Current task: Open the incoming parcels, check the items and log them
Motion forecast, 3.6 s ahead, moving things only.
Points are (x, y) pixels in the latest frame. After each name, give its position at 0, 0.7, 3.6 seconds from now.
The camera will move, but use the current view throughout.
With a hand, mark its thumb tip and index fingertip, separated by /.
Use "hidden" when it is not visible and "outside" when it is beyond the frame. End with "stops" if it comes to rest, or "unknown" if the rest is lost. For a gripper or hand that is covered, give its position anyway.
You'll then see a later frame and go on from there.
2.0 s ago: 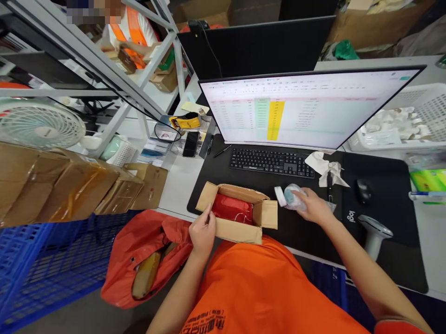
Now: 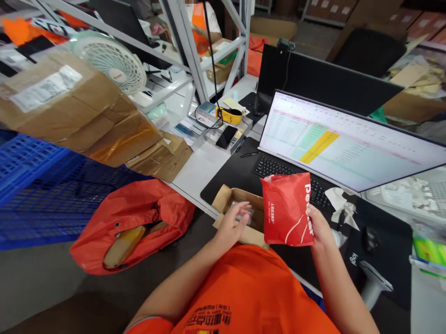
red plastic mailer bag: (287, 210) (307, 212) (301, 228)
left hand: (246, 215)/(249, 205) (290, 212)/(293, 212) (275, 192)/(267, 202)
right hand: (299, 208)/(295, 205) (296, 225)/(297, 211) (326, 244)/(318, 235)

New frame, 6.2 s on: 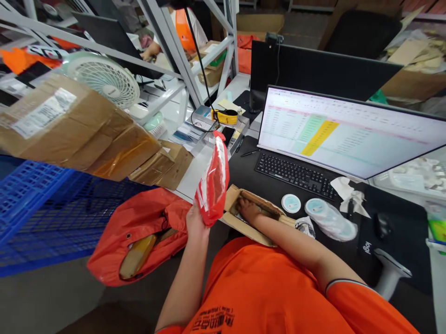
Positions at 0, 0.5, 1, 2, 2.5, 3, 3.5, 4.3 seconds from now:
small open cardboard box: (254, 217) (254, 217) (266, 233) (200, 180) (196, 181) (191, 181) (184, 176) (184, 176)
red plastic mailer bag: (236, 192) (239, 198) (237, 197) (162, 171) (171, 171) (180, 171) stops
large silver foil pouch: (305, 227) (305, 227) (305, 227) (307, 228) (301, 226) (309, 231) (295, 233) (272, 218)

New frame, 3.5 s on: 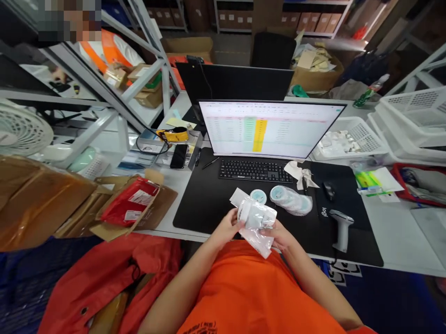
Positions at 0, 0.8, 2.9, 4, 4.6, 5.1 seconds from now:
round white cosmetic jar: (258, 197) (258, 197) (258, 197) (258, 196) (264, 209) (259, 209)
large silver foil pouch: (256, 225) (238, 220) (204, 213) stops
small flat sachet: (239, 198) hidden (236, 196) (228, 200) stops
grey handheld barcode scanner: (341, 229) (341, 229) hidden (341, 224) (286, 223) (339, 226)
left hand: (248, 222)/(245, 211) (219, 215)/(221, 211) (224, 201)/(228, 200) (260, 205)/(255, 189) (264, 218)/(263, 200) (265, 220)/(255, 199)
right hand: (262, 233)/(256, 216) (264, 221)/(263, 222) unknown

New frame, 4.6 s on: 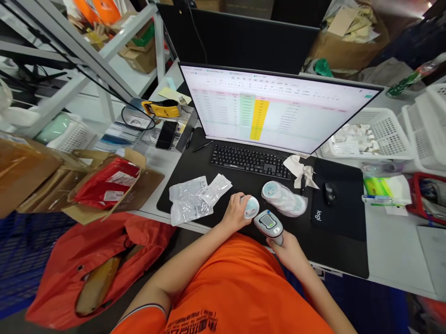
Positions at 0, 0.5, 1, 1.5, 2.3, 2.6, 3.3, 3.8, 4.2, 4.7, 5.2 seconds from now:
round white cosmetic jar: (251, 207) (244, 207) (244, 206) (234, 224) (218, 239) (188, 235) (200, 230) (204, 226) (208, 226) (214, 218) (214, 207)
grey handheld barcode scanner: (270, 226) (331, 234) (331, 229) (332, 239) stops
round white jar lid: hidden hidden hidden (240, 220) (219, 276) (255, 222) (256, 222) (256, 222) (256, 222) (256, 222) (255, 218)
round powder puff with logo: hidden hidden hidden hidden (225, 232) (201, 225) (208, 223) (237, 222) (219, 222) (218, 217) (217, 204)
left hand: (249, 216)/(251, 197) (249, 219)/(242, 195) (251, 217)/(241, 196) (232, 216)/(242, 208) (219, 212)/(231, 227) (190, 207)/(215, 217) (204, 208)/(217, 216) (207, 204)/(223, 210) (212, 204)/(227, 211) (214, 201)/(227, 207) (212, 196)/(222, 196)
right hand: (268, 237)/(266, 235) (321, 233)/(324, 234) (318, 225)/(337, 221) (234, 231)/(244, 203) (238, 271)/(214, 270) (258, 231)/(257, 211) (200, 238)/(198, 240) (250, 214)/(253, 212) (225, 231)/(225, 229) (226, 223)/(223, 221) (250, 220)/(260, 206)

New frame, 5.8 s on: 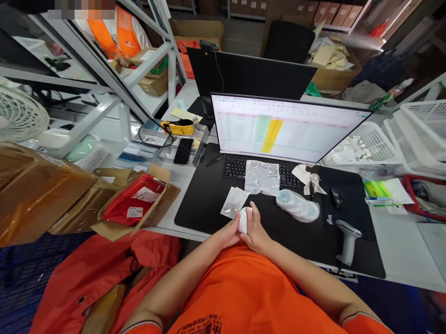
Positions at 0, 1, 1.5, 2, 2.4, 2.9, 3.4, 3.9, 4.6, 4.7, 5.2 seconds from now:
round white cosmetic jar: (244, 220) (204, 202) stops
round white cosmetic jar: hidden (284, 200) (263, 213) (256, 223) (262, 238) (257, 231) (263, 232) (255, 236) (262, 241) (261, 241) (261, 228)
round white jar lid: (247, 220) (204, 200) stops
round white jar lid: hidden hidden (263, 212) (258, 222) (262, 239) (279, 233) (290, 244) (290, 244) (290, 244) (290, 244) (279, 231)
round powder puff with logo: hidden hidden hidden hidden hidden (250, 223) (258, 225) (270, 225) (260, 234) (258, 234) (256, 223)
left hand: (243, 212)/(252, 209) (216, 203)/(213, 199) (254, 207)/(264, 205) (248, 208)/(261, 212) (254, 216)/(264, 224) (244, 208)/(263, 215) (247, 212)/(265, 216) (245, 214)/(259, 212) (250, 218)/(265, 220) (250, 218)/(265, 223) (247, 212)/(259, 214)
right hand: (239, 233)/(248, 209) (283, 200)/(283, 193) (256, 224)/(259, 207) (248, 229)/(258, 204) (253, 251)/(251, 223) (279, 237)/(275, 218) (258, 239)/(255, 237) (285, 217)/(281, 219) (257, 242)/(255, 241) (255, 239)/(255, 236) (272, 233)/(276, 219)

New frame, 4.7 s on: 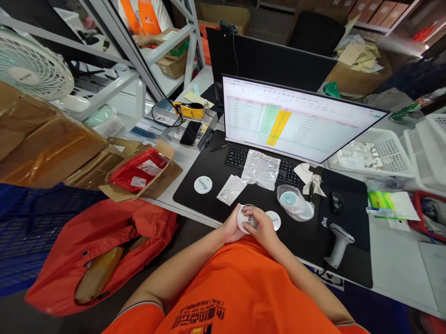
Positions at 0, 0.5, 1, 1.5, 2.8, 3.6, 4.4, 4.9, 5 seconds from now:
round white cosmetic jar: (246, 219) (248, 210) (251, 219) (243, 215) (233, 214) (195, 181) stops
round white cosmetic jar: (289, 199) (289, 199) (289, 199) (289, 199) (289, 199) (288, 195) (265, 206) (253, 212) (248, 205)
round white jar lid: (273, 220) (268, 219) (253, 212) (244, 214) (232, 213) (195, 180) stops
left hand: (242, 203)/(256, 209) (241, 197)/(252, 202) (253, 208)/(259, 207) (242, 200)/(261, 200) (236, 213)/(241, 209) (196, 181)/(186, 176) (268, 226)/(261, 186) unknown
right hand: (242, 221)/(243, 218) (263, 223)/(269, 210) (256, 218)/(258, 197) (250, 234)/(253, 203) (255, 206)/(251, 203) (287, 199)/(293, 187) (282, 200)/(266, 193) (247, 217)/(263, 194) (245, 213)/(257, 192)

